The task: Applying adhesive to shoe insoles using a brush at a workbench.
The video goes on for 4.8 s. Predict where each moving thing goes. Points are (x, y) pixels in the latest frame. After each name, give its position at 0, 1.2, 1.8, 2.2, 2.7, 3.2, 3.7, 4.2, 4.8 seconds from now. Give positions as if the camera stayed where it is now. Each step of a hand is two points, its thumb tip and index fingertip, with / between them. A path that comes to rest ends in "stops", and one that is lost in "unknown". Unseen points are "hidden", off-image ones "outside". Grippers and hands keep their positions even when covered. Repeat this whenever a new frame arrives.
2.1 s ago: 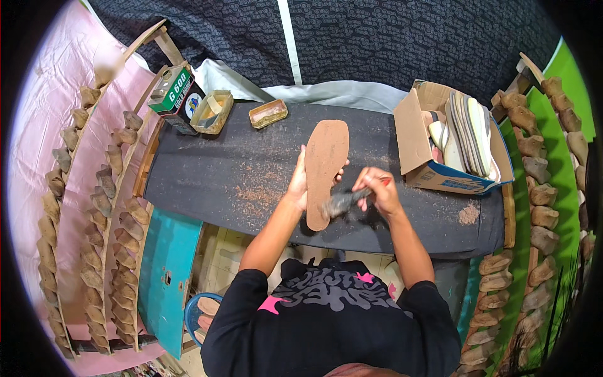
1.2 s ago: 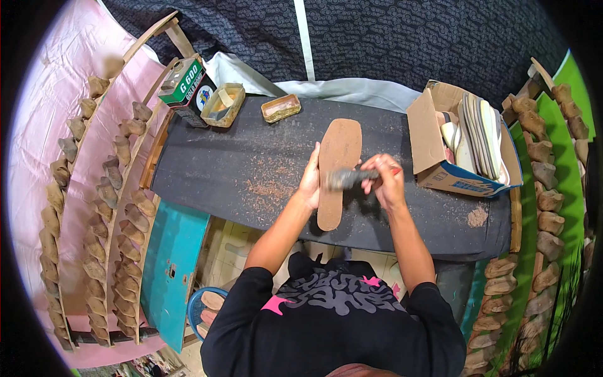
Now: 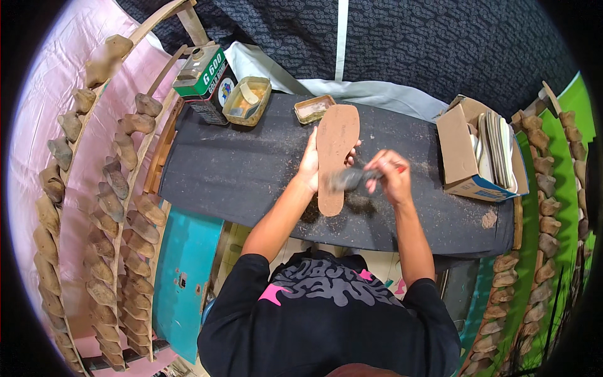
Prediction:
brown shoe insole: (334, 156) (274, 147) (292, 153) (309, 155) (300, 170) (294, 229) (272, 295) (241, 338) (236, 339)
red-handled glue brush: (362, 176) (330, 101) stops
left hand: (316, 125)/(351, 131) (256, 132)/(287, 129) (277, 136)/(306, 135) (293, 141)/(322, 143) (278, 155)/(309, 154) (279, 213)/(281, 204) (252, 283)/(252, 273) (226, 333)/(228, 324) (240, 334)/(238, 329)
right hand: (383, 159)/(379, 169) (343, 92)/(338, 94) (360, 116)/(355, 116) (326, 162)/(330, 147) (312, 180)/(319, 155) (304, 227)/(301, 202) (282, 286)/(268, 266) (252, 328)/(234, 313) (251, 332)/(239, 319)

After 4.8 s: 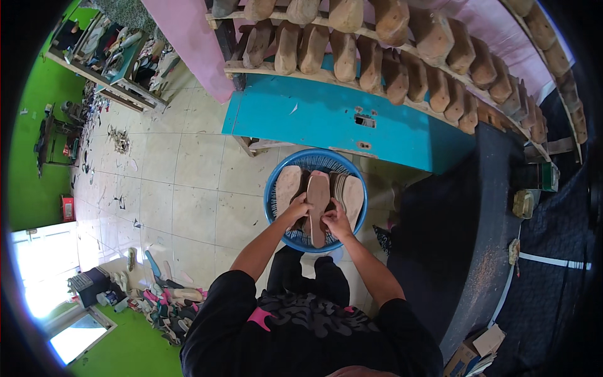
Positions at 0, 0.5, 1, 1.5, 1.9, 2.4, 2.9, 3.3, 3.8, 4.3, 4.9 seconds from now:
left hand: (315, 204)/(316, 197) (312, 208)/(304, 189) (309, 218)/(317, 195) (313, 211)/(315, 191) (377, 225)/(383, 215) (467, 289)/(470, 286) (490, 325)/(491, 326) (496, 341)/(496, 343) (487, 359)/(489, 359) (484, 359)/(490, 358) (477, 368)/(483, 368)
right hand: (322, 218)/(332, 198) (323, 213)/(333, 195) (323, 220)/(334, 201) (341, 230)/(346, 218) (412, 267)/(413, 259) (447, 353)/(449, 350) (453, 371)/(454, 370) outside (464, 375)/(466, 376) (463, 373)/(466, 374) outside

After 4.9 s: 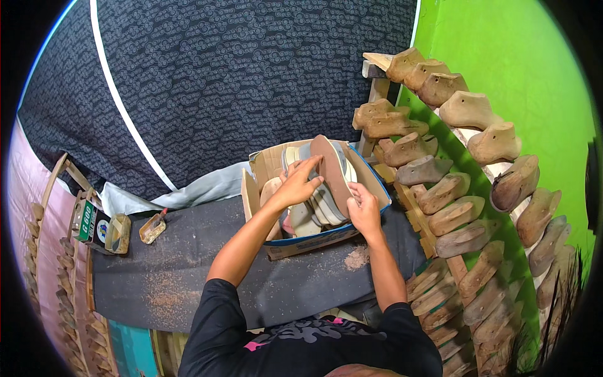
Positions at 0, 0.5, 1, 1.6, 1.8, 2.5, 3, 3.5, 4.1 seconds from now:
red-handled glue brush: (156, 221) (156, 221) (156, 221) (156, 221) (156, 221) (154, 220) (153, 222) (150, 227) (158, 206)
brown shoe insole with white back: (333, 175) (310, 171) (252, 200) (140, 241) (129, 254) (128, 255) (132, 254) stops
left hand: (321, 182)/(321, 158) (302, 171)/(295, 151) (239, 192)/(242, 174) (127, 235)/(148, 224) (117, 247)/(132, 235) (116, 249)/(132, 240) (121, 246)/(138, 239) stops
right hand: (351, 198)/(350, 185) (333, 206)/(327, 189) (275, 236)/(270, 215) (175, 249)/(175, 245) (181, 221)/(184, 219) (155, 209)/(158, 210) (151, 213)/(154, 211) (152, 224)/(152, 221) (162, 200)/(164, 198)

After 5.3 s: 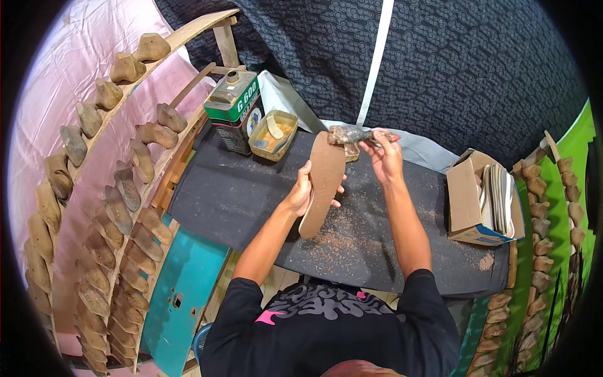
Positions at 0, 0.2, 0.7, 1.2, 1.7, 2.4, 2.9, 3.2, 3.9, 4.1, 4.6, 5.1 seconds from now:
red-handled glue brush: (362, 137) (352, 153) (363, 141) (343, 178) (360, 158) (364, 171) (380, 147) (371, 158) (366, 177) (383, 150) (376, 159) (355, 183)
left hand: (307, 158)/(339, 164) (308, 158)/(341, 164) (307, 158)/(342, 165) (307, 161)/(342, 169) (306, 160)/(343, 168) (305, 151)/(340, 157) (311, 152)/(344, 159) (309, 150)/(341, 156) (312, 150)/(343, 155) (315, 151)/(345, 159) stops
right hand: (377, 135)/(374, 133) (369, 144)/(365, 142) (378, 142)/(374, 140) (361, 165)/(359, 163) (375, 157)/(371, 156) (377, 169)/(374, 167) (395, 149)/(392, 147) (387, 155)/(383, 154) (387, 162)/(383, 162) (400, 147)/(395, 146) (392, 154)/(388, 153) (374, 167)/(370, 168)

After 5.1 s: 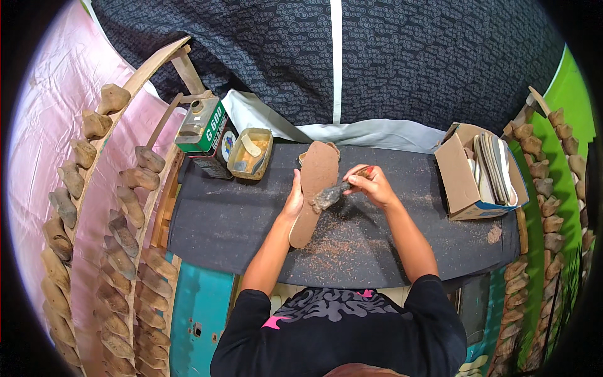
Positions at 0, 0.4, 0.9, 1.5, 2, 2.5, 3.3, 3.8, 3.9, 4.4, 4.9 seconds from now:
red-handled glue brush: (340, 188) (351, 184) (369, 165) (355, 167) (339, 207) (356, 187) (359, 176) (337, 216) (344, 206) (352, 190) (325, 217)
brown shoe insole with white back: (316, 191) (310, 195) (316, 196) (318, 188) (316, 190) (317, 185) (324, 180) (325, 183) (327, 183) (322, 181) (317, 181)
left hand: (293, 167)/(325, 165) (288, 169)/(321, 166) (292, 172)/(329, 173) (295, 164)/(331, 164) (294, 164)/(326, 163) (294, 160)/(332, 161) (298, 154)/(335, 152) (303, 156)/(338, 156) (304, 156)/(338, 156) (300, 152)/(336, 154) (296, 152)/(334, 157)
right hand: (355, 171)/(351, 172) (369, 167)/(365, 167) (387, 159)/(383, 157) (369, 165)/(365, 164) (353, 187)/(350, 188) (367, 184)/(363, 184) (372, 176)/(367, 176) (354, 198)/(349, 197) (360, 193)/(355, 193) (365, 187)/(359, 186) (340, 203)/(336, 203)

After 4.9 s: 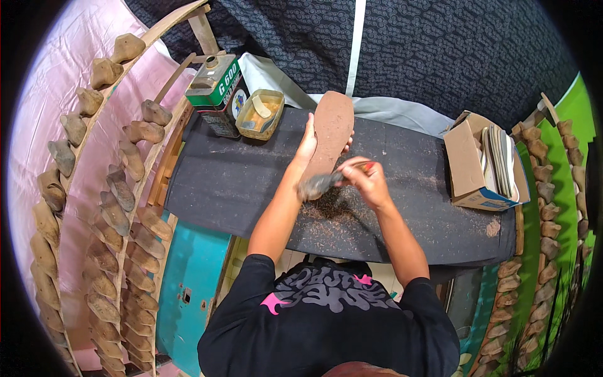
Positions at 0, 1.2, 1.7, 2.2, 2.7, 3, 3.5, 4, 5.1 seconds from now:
red-handled glue brush: (334, 178) (379, 167) (421, 155) (410, 187) (425, 155) (416, 167) (424, 138) (404, 169) (408, 186)
brown shoe insole with white back: (328, 142) (339, 144) (379, 149) (393, 157) (387, 168) (384, 172) (387, 173) (379, 174) (377, 171)
left hand: (310, 112)/(347, 120) (321, 114)/(356, 119) (363, 117)/(394, 128) (380, 128)/(406, 138) (374, 140)/(399, 147) (371, 144)/(395, 151) (375, 147)/(397, 156) (364, 150)/(388, 156) (361, 145)/(390, 150)
right hand: (350, 165)/(346, 165) (392, 158)/(386, 158) (433, 154)/(429, 154) (427, 169)/(422, 171) (438, 155)/(433, 155) (429, 158)/(425, 158) (437, 139)/(433, 138) (422, 146)/(417, 147) (421, 171)/(417, 172)

